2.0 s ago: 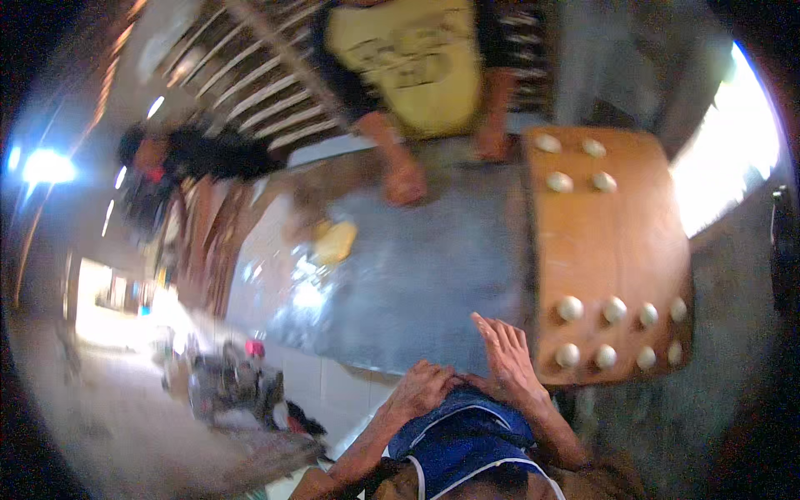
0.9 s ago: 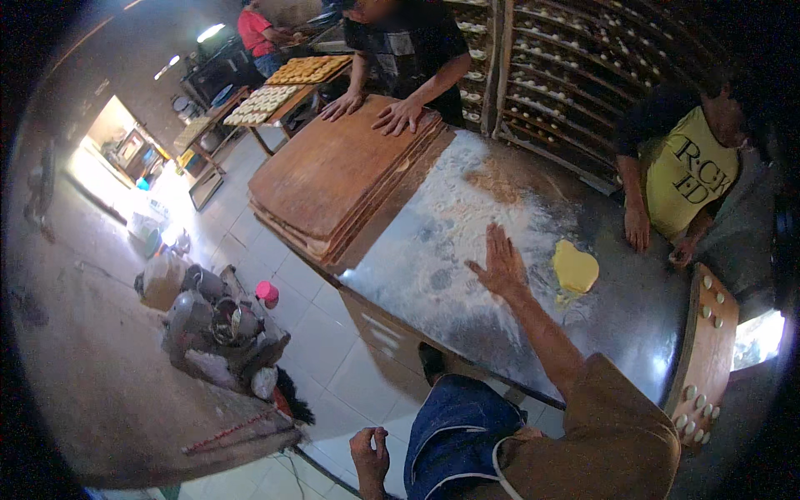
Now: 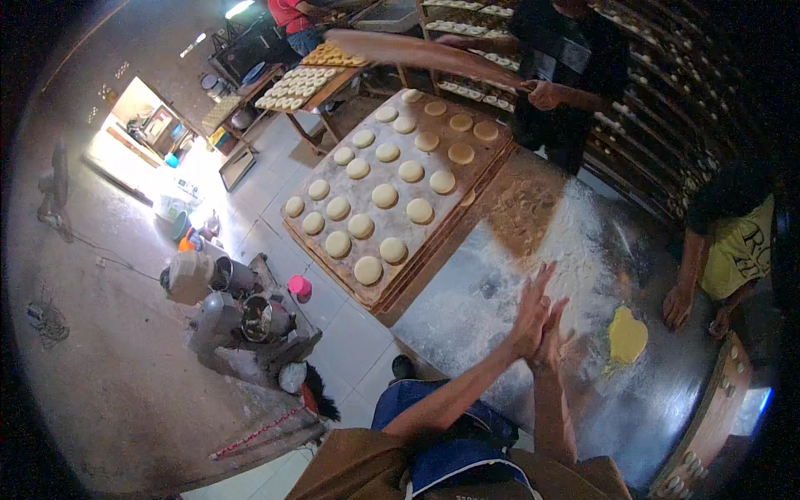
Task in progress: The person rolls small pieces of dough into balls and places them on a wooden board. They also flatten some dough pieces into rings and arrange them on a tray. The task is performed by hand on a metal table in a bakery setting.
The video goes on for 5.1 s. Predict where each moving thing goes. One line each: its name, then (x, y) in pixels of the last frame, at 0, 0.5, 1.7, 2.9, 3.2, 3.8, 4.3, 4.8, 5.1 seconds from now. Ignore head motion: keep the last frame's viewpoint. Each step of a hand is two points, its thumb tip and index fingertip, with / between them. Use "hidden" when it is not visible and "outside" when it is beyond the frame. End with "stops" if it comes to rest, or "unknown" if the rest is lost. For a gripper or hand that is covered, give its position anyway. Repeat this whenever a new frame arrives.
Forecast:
round dough piece: (338, 244) (338, 244) (517, 307) (526, 308) (505, 304) stops
round dough piece: (368, 270) (368, 270) (535, 336) (534, 338) (534, 338) (522, 335) (494, 342) (444, 304) (411, 295)
left hand: (543, 295)/(546, 266) (376, 247)/(386, 231) (508, 306)/(521, 294) (539, 308)/(539, 300) (528, 340)/(531, 327) (518, 335)/(519, 330) (491, 348)/(501, 323) (437, 281)/(440, 295) (407, 272)/(409, 287)
right hand: (546, 309)/(552, 306) (410, 291)/(418, 265) (535, 340)/(551, 329) (568, 299)/(570, 296) (567, 316)/(565, 324) (520, 343)/(541, 329) (500, 337)/(508, 321) (467, 296)/(451, 308) (422, 293)/(430, 289)

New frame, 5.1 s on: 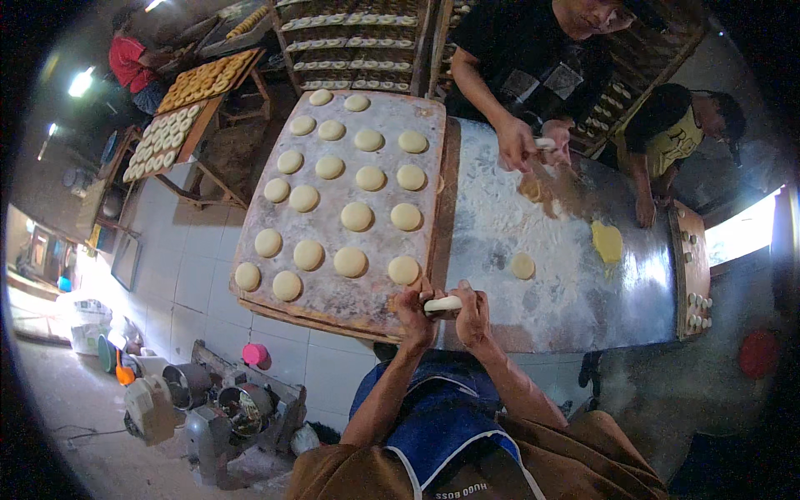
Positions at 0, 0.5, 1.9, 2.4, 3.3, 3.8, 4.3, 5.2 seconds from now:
round dough piece: (442, 305) (420, 316) (390, 311) stops
round dough piece: (402, 270) (402, 270) (400, 278) (515, 291) (517, 297) (500, 303) (471, 300) (419, 300)
round dough piece: (350, 261) (350, 261) (350, 263) (497, 280) stops
left hand: (428, 285)/(434, 298) (404, 293)/(410, 304) (346, 269)/(336, 256) (496, 288)/(489, 276) (515, 291)/(509, 283) (501, 284)/(489, 294) (465, 285)/(460, 295) (416, 280)/(406, 277)
right hand: (453, 297)/(452, 289) (429, 318)/(424, 303) (404, 288)/(408, 271) (516, 299)/(524, 285) (531, 281)/(511, 293) (504, 296)/(495, 291) (474, 291)/(466, 304) (425, 292)/(423, 299)

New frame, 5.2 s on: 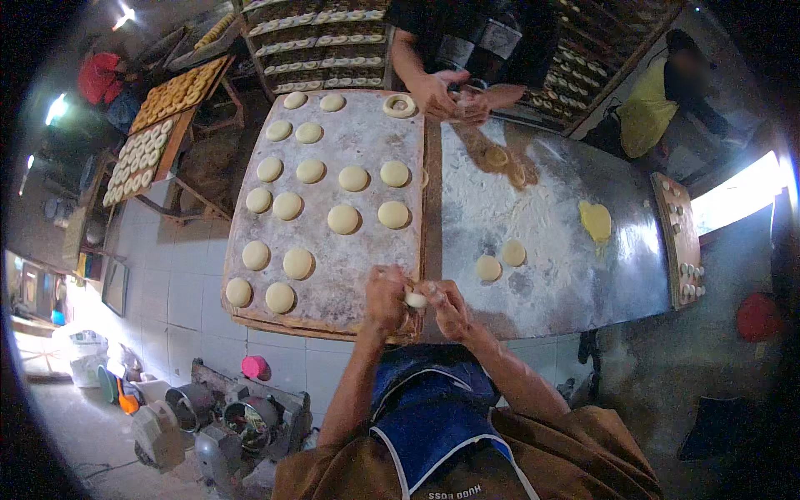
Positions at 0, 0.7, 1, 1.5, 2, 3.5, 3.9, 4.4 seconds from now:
round dough piece: (416, 299) (393, 261) stops
round dough piece: (488, 267) (486, 274) (501, 280) (521, 281) (516, 283) (350, 305) (341, 309) (335, 306)
round dough piece: (298, 262) (298, 262) (298, 262) (298, 262) (298, 262) (298, 262) (296, 264) (349, 290)
left hand: (410, 278)/(400, 276) (390, 255)/(382, 240) (490, 286)/(484, 274) (520, 284)/(515, 274) (508, 281)/(503, 271) (339, 295)/(333, 298) (324, 297)/(312, 292) (288, 299)/(275, 293)
right hand: (423, 291)/(420, 298) (488, 281)/(493, 267) (505, 288)/(516, 284) (519, 290)/(529, 261) (524, 267)/(509, 277) (362, 315)/(365, 291) (309, 270)/(299, 255) (357, 300)/(350, 279)

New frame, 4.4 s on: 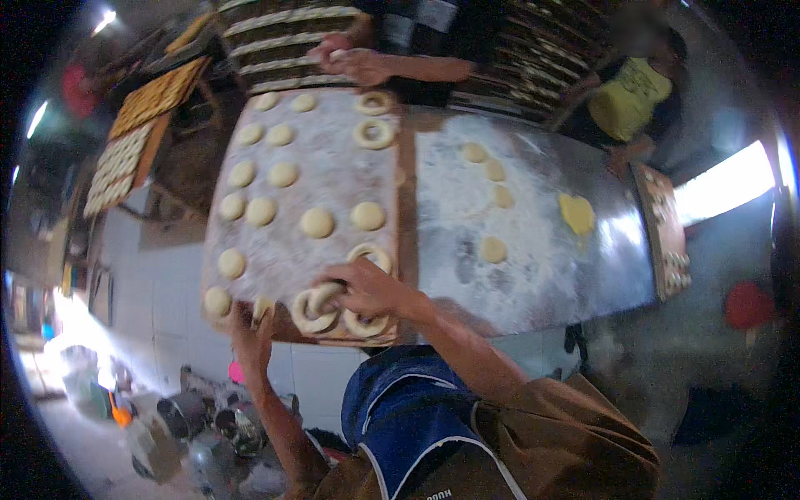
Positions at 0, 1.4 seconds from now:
round dough piece: (325, 296) (540, 277)
round dough piece: (261, 309) (512, 271)
left hand: (266, 306)/(253, 302) (523, 284)/(513, 264)
right hand: (334, 305)/(327, 284) (532, 293)/(530, 270)

